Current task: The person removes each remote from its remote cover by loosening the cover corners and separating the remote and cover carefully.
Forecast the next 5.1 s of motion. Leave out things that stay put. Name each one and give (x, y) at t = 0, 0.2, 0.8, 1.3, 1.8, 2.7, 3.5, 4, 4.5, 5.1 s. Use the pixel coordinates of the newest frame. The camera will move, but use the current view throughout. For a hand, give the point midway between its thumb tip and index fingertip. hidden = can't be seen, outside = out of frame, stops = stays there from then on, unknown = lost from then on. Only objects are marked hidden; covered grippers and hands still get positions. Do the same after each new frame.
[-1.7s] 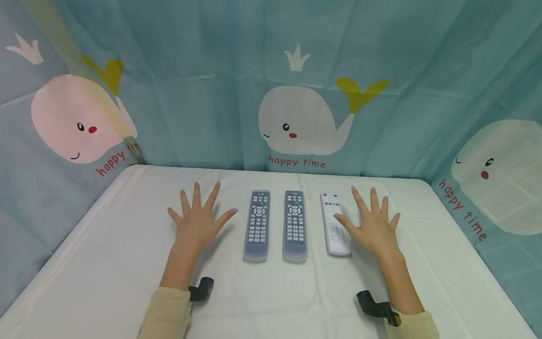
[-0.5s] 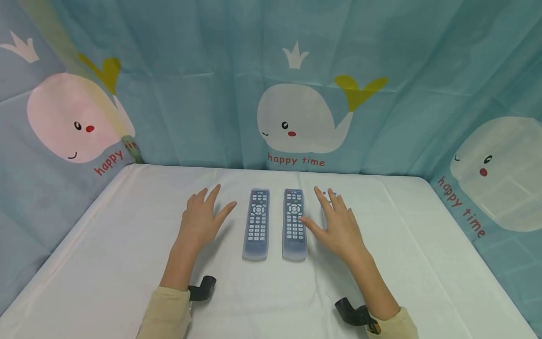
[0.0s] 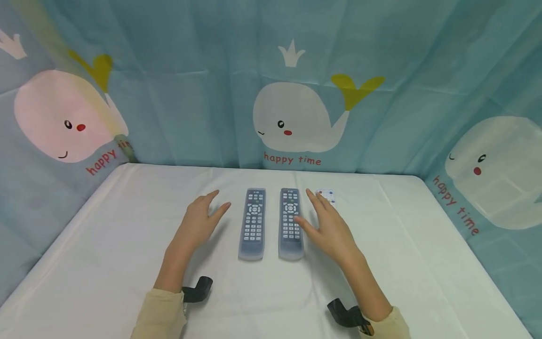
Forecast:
black remote control: (252, 223) (252, 223) (252, 223) (252, 223) (252, 223) (253, 223) (254, 218) (252, 214) stops
translucent silicone remote cover: (252, 225) (252, 225) (252, 225) (252, 225) (252, 225) (253, 225) (254, 220) (252, 216) stops
left hand: (215, 198) (216, 199) (220, 201) (223, 203) (233, 211) (239, 220) (239, 218) (238, 215) (239, 214) (238, 207)
right hand: (298, 205) (295, 204) (283, 199) (272, 201) (264, 211) (253, 229) (253, 226) (256, 221) (257, 217) (258, 214)

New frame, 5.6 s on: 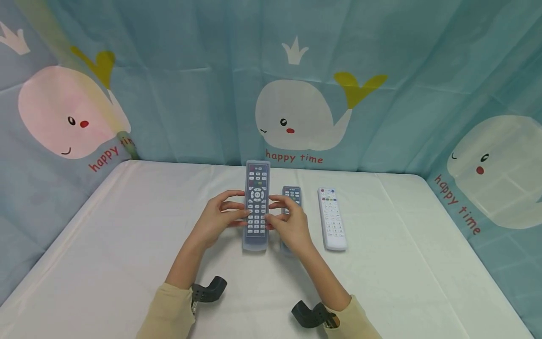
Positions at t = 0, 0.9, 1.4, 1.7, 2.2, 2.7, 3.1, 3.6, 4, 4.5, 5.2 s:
right hand: (261, 208) (266, 199) (265, 199) (267, 199) (266, 197) (261, 202) (260, 202) (262, 199) stops

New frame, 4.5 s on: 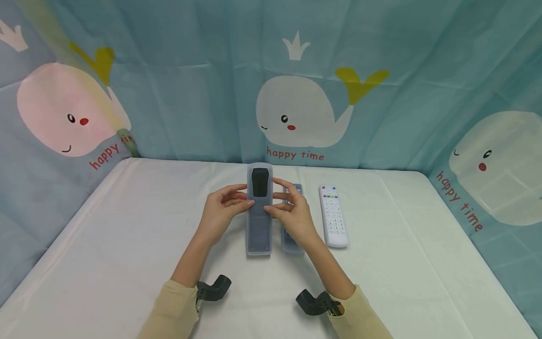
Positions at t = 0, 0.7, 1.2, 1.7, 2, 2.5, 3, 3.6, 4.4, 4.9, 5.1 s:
left hand: (243, 195) (244, 193) (243, 188) (242, 186) (242, 184) (241, 184) (242, 182) (241, 185) stops
right hand: (263, 194) (265, 193) (265, 188) (266, 183) stops

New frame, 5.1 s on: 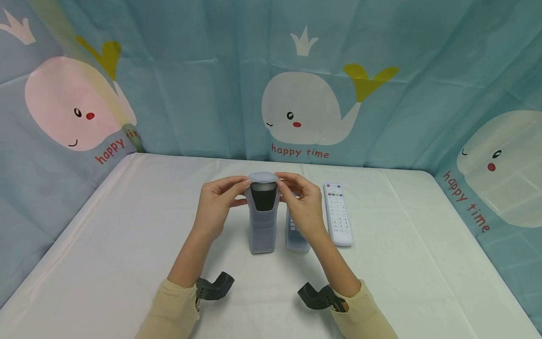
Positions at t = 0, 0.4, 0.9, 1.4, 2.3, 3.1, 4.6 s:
left hand: (243, 182) (242, 182) (241, 181) (241, 181) (241, 191) (239, 198) (247, 196)
right hand: (272, 179) (271, 179) (271, 180) (272, 180) (271, 185) (269, 187) (265, 192)

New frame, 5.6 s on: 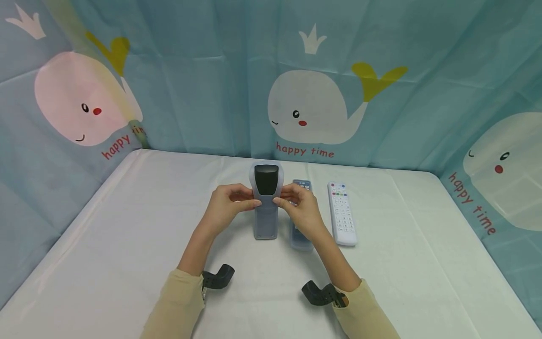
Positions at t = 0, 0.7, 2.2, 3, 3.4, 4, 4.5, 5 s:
right hand: (270, 197) (269, 203) (276, 184) (280, 178) (280, 180) (279, 184) (278, 184) (282, 185)

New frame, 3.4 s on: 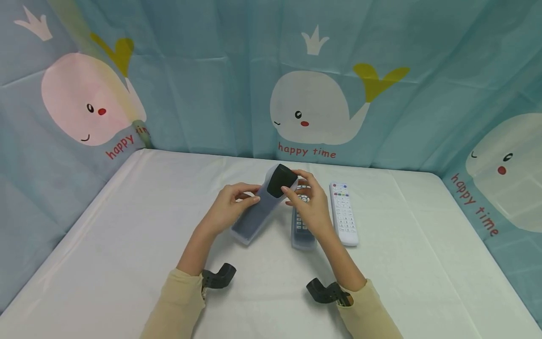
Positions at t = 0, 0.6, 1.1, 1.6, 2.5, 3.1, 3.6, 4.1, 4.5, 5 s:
black remote control: (263, 204) (260, 205) (261, 207) (264, 205) (270, 195) (270, 193) (270, 194) (271, 193) stops
translucent silicone remote cover: (261, 206) (257, 206) (259, 208) (260, 206) (264, 196) stops
left hand: (255, 194) (253, 194) (256, 196) (257, 198) (238, 205) (237, 202) stops
right hand: (282, 180) (281, 184) (280, 184) (284, 185) (295, 180) (292, 183) (292, 185) (294, 184) stops

